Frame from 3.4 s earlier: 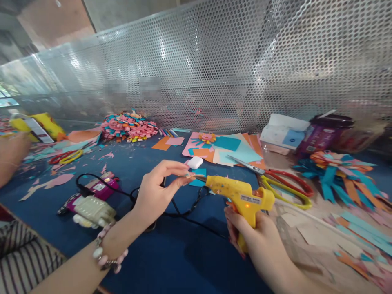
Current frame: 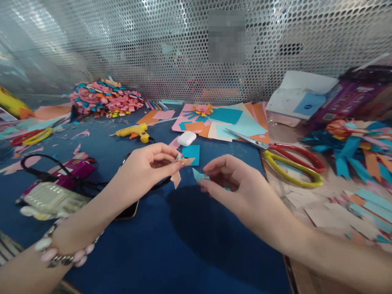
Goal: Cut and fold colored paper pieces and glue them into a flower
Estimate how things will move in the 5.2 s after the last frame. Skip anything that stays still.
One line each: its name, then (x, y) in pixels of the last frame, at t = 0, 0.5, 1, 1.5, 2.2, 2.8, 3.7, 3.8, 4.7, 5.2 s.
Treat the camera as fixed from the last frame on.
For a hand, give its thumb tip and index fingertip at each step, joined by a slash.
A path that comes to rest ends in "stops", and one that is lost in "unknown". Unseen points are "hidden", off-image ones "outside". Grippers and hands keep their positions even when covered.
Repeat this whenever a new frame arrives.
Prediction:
partly assembled peach and blue paper flower: (180, 167) (187, 177) (187, 179) (188, 180) (188, 183) (188, 181) (191, 180) (191, 180) (189, 182) (190, 183)
left hand: (188, 162)/(181, 158) (191, 172)/(187, 162) (192, 174)/(189, 165) (194, 176)/(191, 165) (196, 177)/(194, 169) (194, 178)/(190, 169) (197, 179)/(194, 168) (198, 178)/(194, 167) (193, 177)/(191, 145) (194, 176)/(192, 153)
right hand: (200, 180)/(204, 175) (202, 174)/(211, 161) (200, 178)/(210, 163) (200, 177)/(210, 166) (203, 178)/(212, 172) (202, 180)/(202, 166) (203, 182)/(199, 178) (204, 182)/(199, 179) (201, 185)/(199, 183) (203, 185)/(199, 190)

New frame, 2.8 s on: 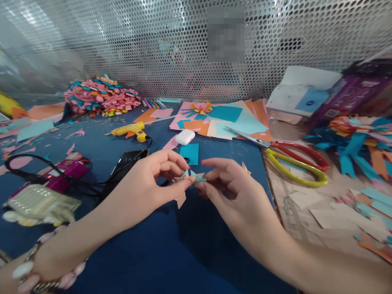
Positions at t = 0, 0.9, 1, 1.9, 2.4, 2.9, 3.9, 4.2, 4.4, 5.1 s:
partly assembled peach and blue paper flower: (186, 182) (189, 181) (189, 181) (187, 183) (188, 184) (190, 189) (198, 211) (196, 210) (194, 202) (188, 225)
light blue folded paper petal: (198, 178) (201, 180) (201, 179) (198, 181) (199, 181) (203, 189) (213, 210) (211, 210) (207, 201) (164, 151)
left hand: (192, 178)/(188, 169) (196, 179)/(192, 168) (196, 179)/(192, 167) (191, 178)/(189, 144) (192, 177)/(190, 152) (190, 182)/(187, 184) (194, 202)/(201, 202) (191, 202)/(195, 207) (189, 196)/(192, 200) (193, 221)/(190, 222)
right hand: (200, 181)/(201, 166) (202, 183)/(198, 179) (202, 183)/(197, 179) (200, 187)/(197, 184) (202, 187)/(198, 192) (199, 194)/(198, 201) (212, 216)/(213, 230) (209, 216)/(210, 228) (207, 208)/(201, 215) (204, 223)/(194, 237)

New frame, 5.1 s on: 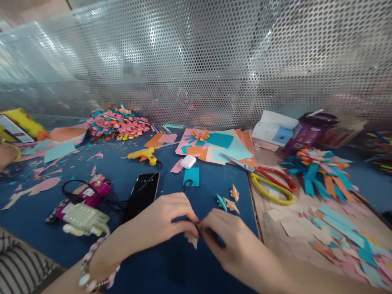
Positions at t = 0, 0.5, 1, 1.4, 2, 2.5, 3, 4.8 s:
yellow hot glue gun: (144, 154) (144, 154) (143, 139) (202, 114) (252, 161) (234, 205) (231, 208) hidden
partly assembled peach and blue paper flower: (195, 232) (163, 174) (138, 160) (142, 158) (174, 183) (185, 191) (183, 190) (186, 194)
light blue folded paper petal: (181, 183) (164, 161) (131, 147) (136, 146) (176, 171) (187, 182) (185, 181) (185, 190)
left hand: (198, 229)/(196, 230) (159, 166)/(159, 166) (130, 154)/(126, 153) (138, 154)/(136, 155) (174, 175)/(174, 176) (184, 184)/(185, 181) (184, 183)/(186, 181) (185, 191)/(184, 189)
right hand: (205, 230)/(199, 241) (167, 145)/(171, 155) (145, 142)/(149, 142) (201, 127)/(201, 134) (246, 174)/(233, 173) (223, 215)/(220, 223) (217, 215)/(218, 228) unknown

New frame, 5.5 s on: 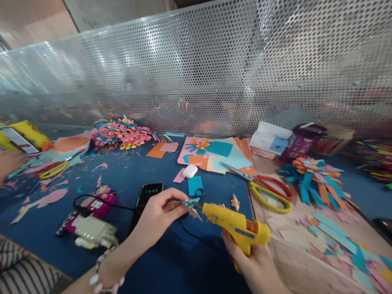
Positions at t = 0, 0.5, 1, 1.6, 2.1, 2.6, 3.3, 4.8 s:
yellow hot glue gun: (235, 226) (234, 231) (234, 220) (156, 156) (157, 163) stops
partly assembled peach and blue paper flower: (192, 207) (191, 206) (188, 202) (175, 198) (184, 199) (190, 205) (194, 216) (187, 209)
light blue folded paper petal: (192, 202) (192, 202) (189, 196) (172, 189) (183, 188) (190, 194) (197, 203) (188, 195)
peach folded paper petal: (235, 202) (235, 202) (235, 202) hidden hidden hidden (235, 203) (199, 195)
left hand: (189, 204)/(187, 202) (185, 205)/(186, 206) (182, 200)/(181, 200) (169, 193)/(166, 190) (181, 194)/(178, 192) (189, 197)/(186, 198) (194, 206)/(192, 205) (186, 200)/(184, 202)

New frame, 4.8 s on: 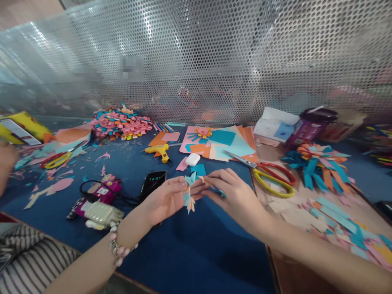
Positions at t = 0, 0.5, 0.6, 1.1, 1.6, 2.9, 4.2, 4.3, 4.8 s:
partly assembled peach and blue paper flower: (191, 192) (195, 196) (194, 195) (193, 199) (198, 195) stops
light blue folded paper petal: (192, 179) (196, 184) (195, 182) (196, 187) stops
peach folded paper petal: (203, 180) (204, 181) (203, 181) (204, 183) (207, 186) stops
left hand: (190, 184)/(188, 186) (195, 189)/(192, 188) (194, 188)/(192, 188) (193, 190)/(190, 191) (197, 188)/(195, 185) (200, 188)/(200, 187) (201, 188)/(201, 189) stops
right hand: (206, 189)/(202, 181) (212, 185)/(205, 182) (211, 186)/(206, 182) (212, 186)/(207, 184) (216, 183)/(210, 190) (212, 186)/(208, 192) (209, 189)/(204, 192) (205, 193)/(204, 191) (210, 190)/(207, 196)

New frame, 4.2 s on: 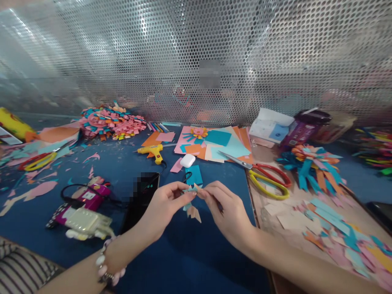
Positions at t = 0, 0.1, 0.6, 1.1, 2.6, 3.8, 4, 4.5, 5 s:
light blue folded paper petal: (191, 190) (192, 189) (193, 190) (193, 191) (199, 197) (196, 201) stops
peach folded paper petal: (198, 189) (199, 190) (200, 190) (200, 192) (204, 196) (202, 198) (201, 198) (203, 196) (200, 198)
left hand: (196, 192)/(196, 193) (196, 191)/(195, 191) (197, 193)/(198, 192) (197, 195)/(198, 193) (199, 199)/(196, 204) (205, 214)/(202, 217) (203, 213)/(200, 217) (201, 207)/(198, 210) (201, 208)/(197, 208)
right hand: (205, 193)/(200, 196) (200, 198)/(199, 194) (205, 194)/(202, 200) (204, 197)/(202, 204) (205, 194)/(207, 200) (203, 196)/(205, 205) (203, 197)/(205, 207) (199, 200)/(198, 193) (202, 197)/(202, 202)

